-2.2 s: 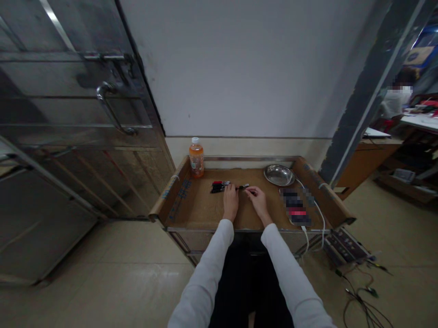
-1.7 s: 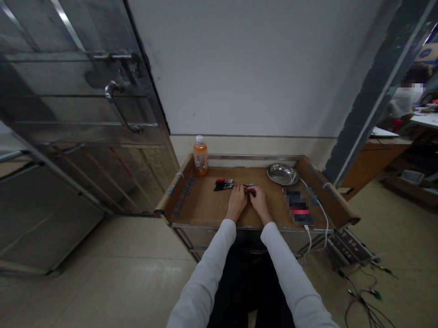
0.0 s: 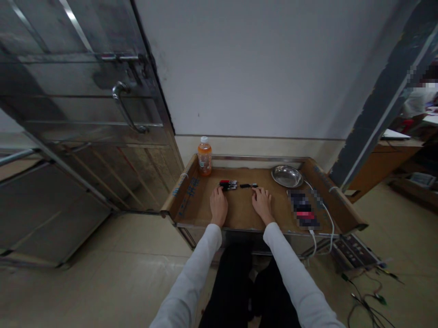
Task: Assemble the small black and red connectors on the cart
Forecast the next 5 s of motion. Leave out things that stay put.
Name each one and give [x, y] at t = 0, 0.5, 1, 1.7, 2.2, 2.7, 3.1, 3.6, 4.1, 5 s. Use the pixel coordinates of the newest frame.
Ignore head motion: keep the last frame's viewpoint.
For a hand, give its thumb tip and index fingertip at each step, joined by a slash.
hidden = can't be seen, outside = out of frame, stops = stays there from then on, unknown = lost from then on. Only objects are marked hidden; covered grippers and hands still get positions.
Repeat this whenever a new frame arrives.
black-capped pen: [228, 190] [234, 196] [247, 189] [243, 194] [248, 189] stops
black-capped pen: [229, 187] [229, 187] [229, 187] [229, 187] [229, 187] [229, 187] [229, 187] [232, 187] [234, 191] [247, 193]
left hand: [221, 196]/[224, 188] [227, 197]/[229, 194] [248, 188]/[247, 183] [240, 189]/[238, 188] [244, 188]/[244, 187] [246, 193]/[246, 193] [245, 192]/[245, 192] [230, 191]/[230, 185] [229, 192]/[231, 187] [239, 186]/[239, 182]

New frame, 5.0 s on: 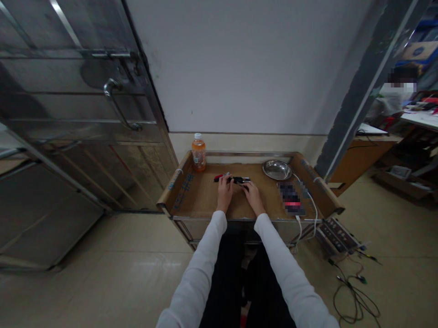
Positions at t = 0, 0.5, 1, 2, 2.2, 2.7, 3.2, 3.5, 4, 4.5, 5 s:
left hand: [232, 180]/[232, 176] [237, 185]/[239, 183] [233, 193]/[237, 190] [240, 190]/[243, 188] [242, 192]/[244, 188] [242, 190]/[245, 190] [240, 188]/[241, 188] [241, 191]/[244, 192] [239, 187]/[242, 188] [224, 186]/[223, 179] [228, 182]/[227, 181]

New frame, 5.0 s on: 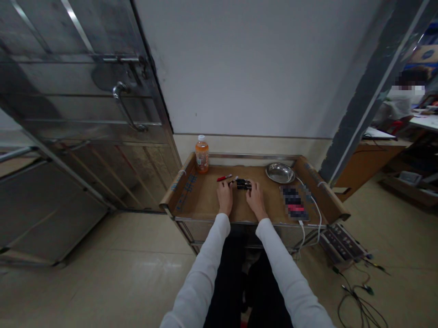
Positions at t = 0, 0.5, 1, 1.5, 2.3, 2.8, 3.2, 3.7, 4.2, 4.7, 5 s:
black-capped pen: [231, 181] [242, 185] [239, 184] [238, 185] [245, 189] stops
red-capped pen: [224, 178] [224, 178] [224, 178] [224, 178] [224, 178] [224, 178] [224, 178] [224, 178] [225, 180] [237, 190] [243, 184]
left hand: [231, 184]/[229, 183] [243, 188]/[240, 180] [234, 184]/[231, 177] [232, 183]/[230, 178] [243, 193]/[244, 192] [241, 188]/[245, 186] [242, 191]/[243, 191] [240, 187]/[241, 188] [226, 186]/[225, 180] [229, 191]/[235, 189] [243, 187]/[244, 179]
right hand: [250, 191]/[248, 181] [246, 191]/[242, 188] [245, 189]/[241, 186] [244, 189]/[241, 187] [253, 185]/[251, 185] [250, 188]/[247, 188] [250, 190]/[245, 188] [252, 192]/[248, 191] [254, 191]/[249, 191] [245, 193]/[243, 181] [246, 191]/[243, 186]

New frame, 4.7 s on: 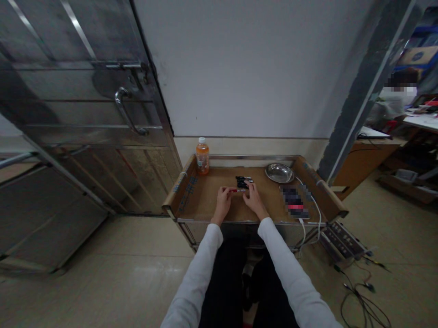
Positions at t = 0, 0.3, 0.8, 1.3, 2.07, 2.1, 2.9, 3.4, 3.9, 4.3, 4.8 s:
red-capped pen: [237, 190] [244, 184] [240, 187] [237, 186] [246, 192] stops
left hand: [230, 192]/[235, 190] [244, 187]/[244, 180] [233, 182]/[233, 178] [228, 182]/[227, 179] [240, 192]/[243, 190] [239, 192]/[243, 190] [238, 192]/[241, 191] [231, 190]/[230, 182] [231, 191]/[230, 184] stops
right hand: [245, 194]/[244, 182] [246, 192]/[243, 187] [245, 190]/[241, 189] [244, 190]/[241, 189] [246, 193]/[243, 193] [246, 194]/[243, 194] [250, 191]/[253, 187] [260, 191]/[257, 186] [260, 193]/[257, 188] stops

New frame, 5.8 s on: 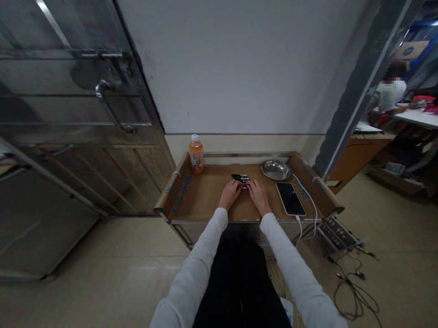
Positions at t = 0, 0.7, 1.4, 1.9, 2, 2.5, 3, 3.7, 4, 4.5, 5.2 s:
red-capped pen: [244, 186] [243, 184] [244, 185] [230, 182] [228, 182] [222, 183] stops
left hand: [241, 187]/[242, 186] [243, 188]/[243, 183] [242, 188]/[242, 186] [234, 183]/[234, 181] [230, 183]/[230, 182] [232, 184]/[233, 183] [237, 187]/[238, 185] [240, 189]/[243, 188] stops

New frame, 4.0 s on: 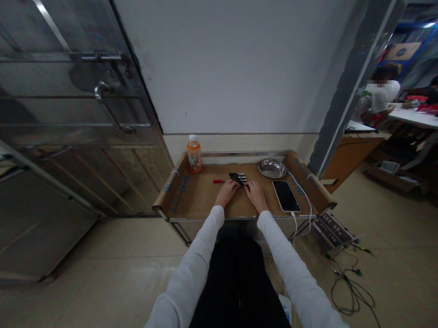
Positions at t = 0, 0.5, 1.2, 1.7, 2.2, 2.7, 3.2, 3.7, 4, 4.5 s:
black-capped pen: [241, 184] [241, 184] [241, 183] [241, 181] [244, 183] [244, 182] [236, 180] [227, 182] [219, 183] [219, 183]
left hand: [237, 186]/[240, 186] [238, 186]/[241, 186] [237, 185]/[240, 185] [237, 186]/[241, 180] [240, 188]/[242, 184] [239, 186]/[241, 182] [233, 185]/[233, 181] [219, 186]/[222, 183] [231, 186]/[233, 184] [238, 186]/[240, 187]
right hand: [247, 186]/[245, 186] [246, 186]/[243, 186] [245, 185]/[243, 185] [244, 187]/[240, 185] [253, 183]/[248, 181] [253, 183]/[248, 180] [246, 189]/[243, 174] [244, 188]/[240, 182] [245, 188]/[241, 185] [245, 187]/[243, 187]

